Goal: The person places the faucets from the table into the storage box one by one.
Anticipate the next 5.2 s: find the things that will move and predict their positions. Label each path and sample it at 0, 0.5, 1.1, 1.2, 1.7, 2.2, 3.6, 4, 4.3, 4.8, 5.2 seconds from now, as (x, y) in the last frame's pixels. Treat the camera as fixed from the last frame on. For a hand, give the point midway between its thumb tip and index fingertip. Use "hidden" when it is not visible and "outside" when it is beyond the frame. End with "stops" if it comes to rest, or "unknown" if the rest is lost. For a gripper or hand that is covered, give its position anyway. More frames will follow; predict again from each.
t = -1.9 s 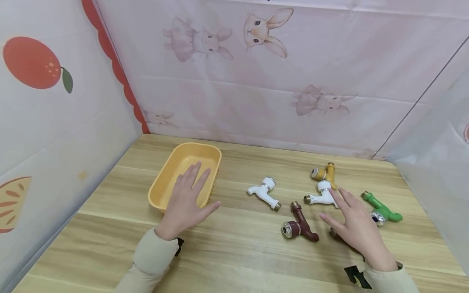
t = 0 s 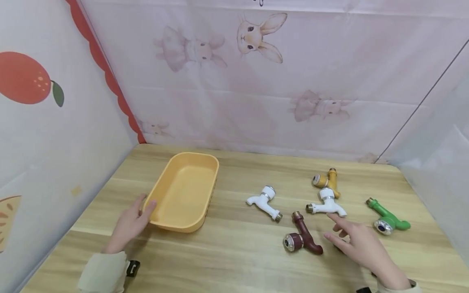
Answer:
brown faucet: (304, 237) (304, 237) (304, 237) (304, 237) (304, 237) (302, 237) (300, 233) (302, 230) (302, 228) (302, 226) (298, 220)
left hand: (148, 198) (155, 205) (155, 211) stops
right hand: (322, 224) (324, 225) (308, 232) (307, 232) (296, 238) (294, 240) (294, 236) (295, 232) (295, 230) (293, 227) (291, 222)

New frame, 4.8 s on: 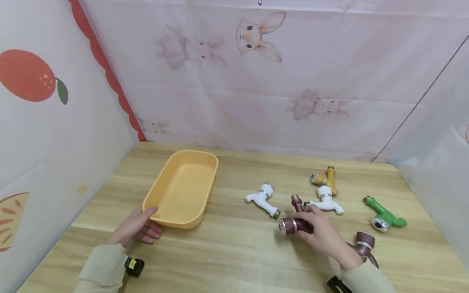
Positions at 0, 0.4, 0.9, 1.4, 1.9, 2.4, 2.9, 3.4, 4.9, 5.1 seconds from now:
brown faucet: (299, 222) (295, 217) (290, 207) (284, 201) (276, 196) (267, 189) (262, 184) (256, 183) (224, 177) (222, 177)
right hand: (291, 223) (289, 218) (284, 209) (278, 203) (269, 197) (260, 191) (254, 186) (248, 185) (217, 180) (214, 180)

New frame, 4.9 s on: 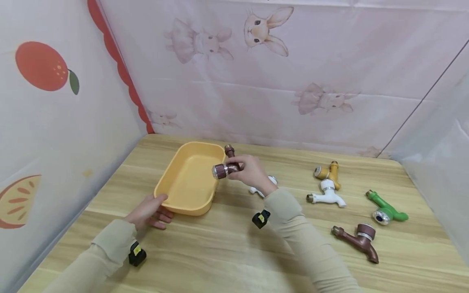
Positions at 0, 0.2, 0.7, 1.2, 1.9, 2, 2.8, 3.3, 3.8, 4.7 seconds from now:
brown faucet: (230, 167) (227, 167) (216, 162) (210, 160) (202, 159) (201, 159) (199, 163) (200, 164) (198, 167) (199, 171)
right hand: (223, 170) (220, 170) (209, 165) (203, 161) (195, 159) (194, 160) (193, 160) (196, 160) (193, 166) (192, 166)

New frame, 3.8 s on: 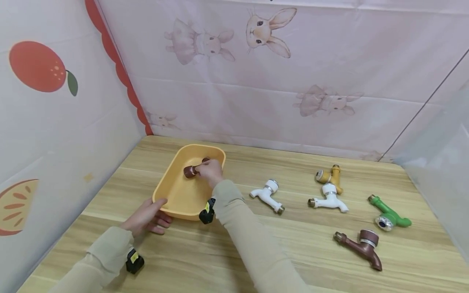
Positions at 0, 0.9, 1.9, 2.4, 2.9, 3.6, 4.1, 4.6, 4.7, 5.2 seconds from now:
right hand: (192, 168) (191, 168) (198, 166) (203, 166) (213, 169) (231, 177) (246, 178) (260, 182) (262, 183) (271, 187)

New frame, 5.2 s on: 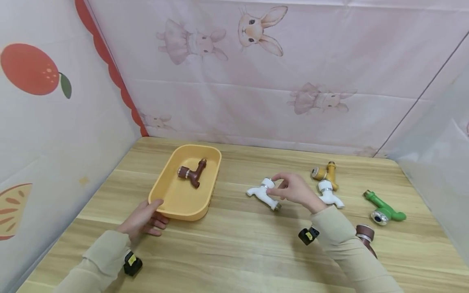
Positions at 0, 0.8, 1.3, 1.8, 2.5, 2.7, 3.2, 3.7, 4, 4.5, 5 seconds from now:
white faucet: (263, 194) (263, 194) (263, 194) (263, 194) (262, 192) (263, 193) (263, 193) (261, 191) (261, 189) (259, 189) (256, 187)
right hand: (266, 187) (270, 189) (269, 193) (269, 197) (268, 204) (269, 206) (270, 205) (268, 199) (267, 193) stops

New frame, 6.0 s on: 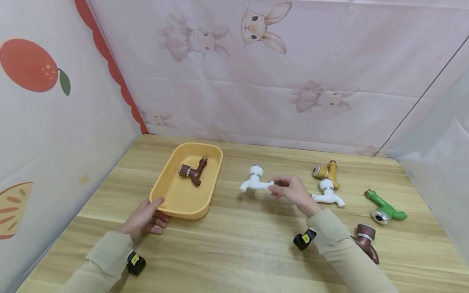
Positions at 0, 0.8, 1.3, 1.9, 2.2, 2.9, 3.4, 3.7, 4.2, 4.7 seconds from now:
white faucet: (254, 182) (243, 171) (236, 168) (225, 165) (221, 162) (208, 157) (203, 156) (199, 155) (197, 155) (192, 160)
right hand: (266, 185) (256, 174) (249, 170) (237, 165) (233, 162) (218, 156) (212, 154) (206, 154) (202, 154) (196, 157)

